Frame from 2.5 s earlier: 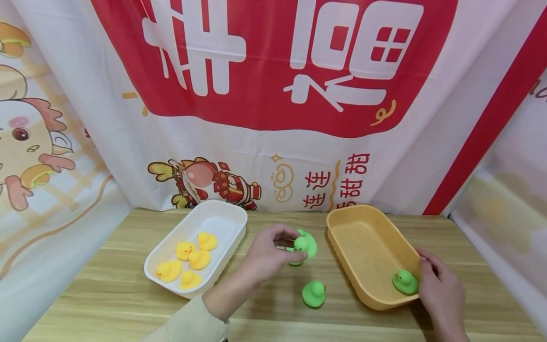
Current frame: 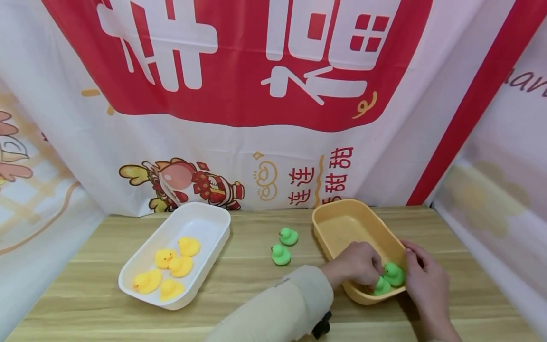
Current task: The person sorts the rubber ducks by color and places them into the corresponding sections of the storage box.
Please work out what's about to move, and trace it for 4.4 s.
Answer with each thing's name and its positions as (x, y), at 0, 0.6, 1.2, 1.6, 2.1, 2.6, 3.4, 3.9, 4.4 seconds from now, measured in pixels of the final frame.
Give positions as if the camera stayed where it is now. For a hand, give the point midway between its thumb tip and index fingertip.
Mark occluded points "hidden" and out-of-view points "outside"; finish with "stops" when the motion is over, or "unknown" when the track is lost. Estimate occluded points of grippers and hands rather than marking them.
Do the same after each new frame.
left hand: (371, 283) (371, 282) (371, 281) (375, 265) (346, 263) (321, 263) (301, 276) (304, 290) (304, 290)

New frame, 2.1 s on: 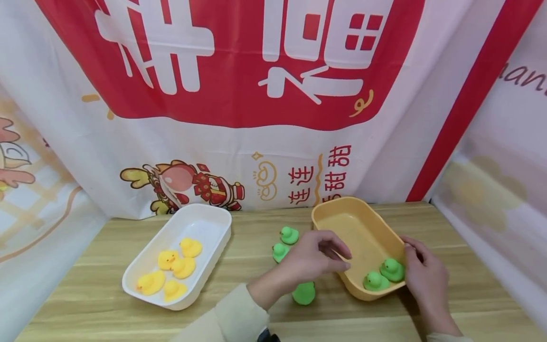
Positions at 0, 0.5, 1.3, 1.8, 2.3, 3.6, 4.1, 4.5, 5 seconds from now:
green rubber duck: (303, 293) (303, 293) (303, 293) (304, 291) (304, 289) (336, 255) (372, 254) (369, 241) (371, 250)
left hand: (346, 260) (321, 261) (302, 274) (305, 288) (306, 288) (339, 254) (374, 255) (371, 244) (365, 251)

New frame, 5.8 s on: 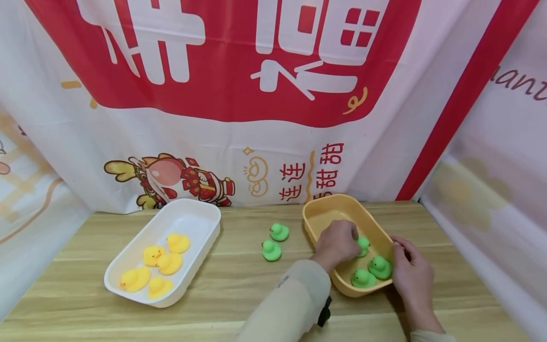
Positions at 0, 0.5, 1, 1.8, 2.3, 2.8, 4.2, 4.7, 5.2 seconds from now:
left hand: (353, 247) (357, 244) (362, 239) (338, 211) (295, 213) (269, 233) (266, 249) (266, 247) (272, 244)

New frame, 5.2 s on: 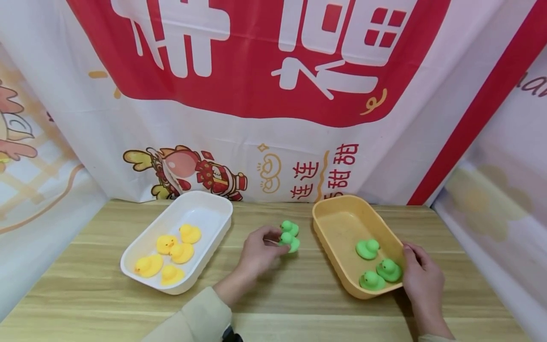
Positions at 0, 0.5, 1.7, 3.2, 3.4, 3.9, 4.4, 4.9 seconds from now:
green rubber duck: (290, 242) (308, 236) (316, 224) (344, 237) (343, 236) (352, 240) (349, 252) (348, 253)
left hand: (283, 241) (301, 234) (309, 222) (340, 235) (338, 234) (348, 238) (345, 250) (340, 253)

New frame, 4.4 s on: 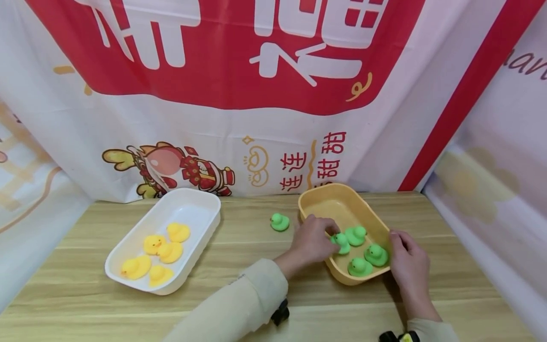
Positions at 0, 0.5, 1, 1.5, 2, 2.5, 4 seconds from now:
left hand: (336, 242) (330, 245) (334, 236) (314, 219) (285, 220) (273, 224) (284, 225)

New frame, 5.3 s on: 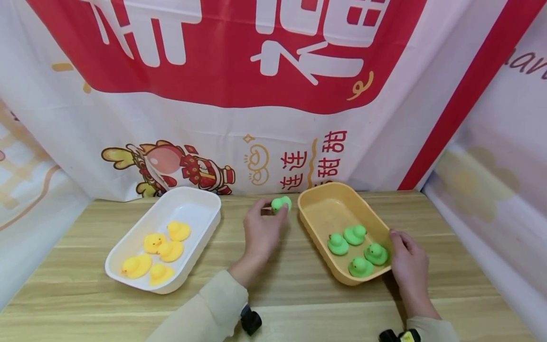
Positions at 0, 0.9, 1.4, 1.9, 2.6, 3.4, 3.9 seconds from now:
green rubber duck: (281, 204) (313, 186) (333, 186) (345, 203) (340, 214) (339, 222) (339, 222)
left hand: (279, 203) (311, 185) (331, 185) (344, 201) (336, 215) (340, 208) unknown

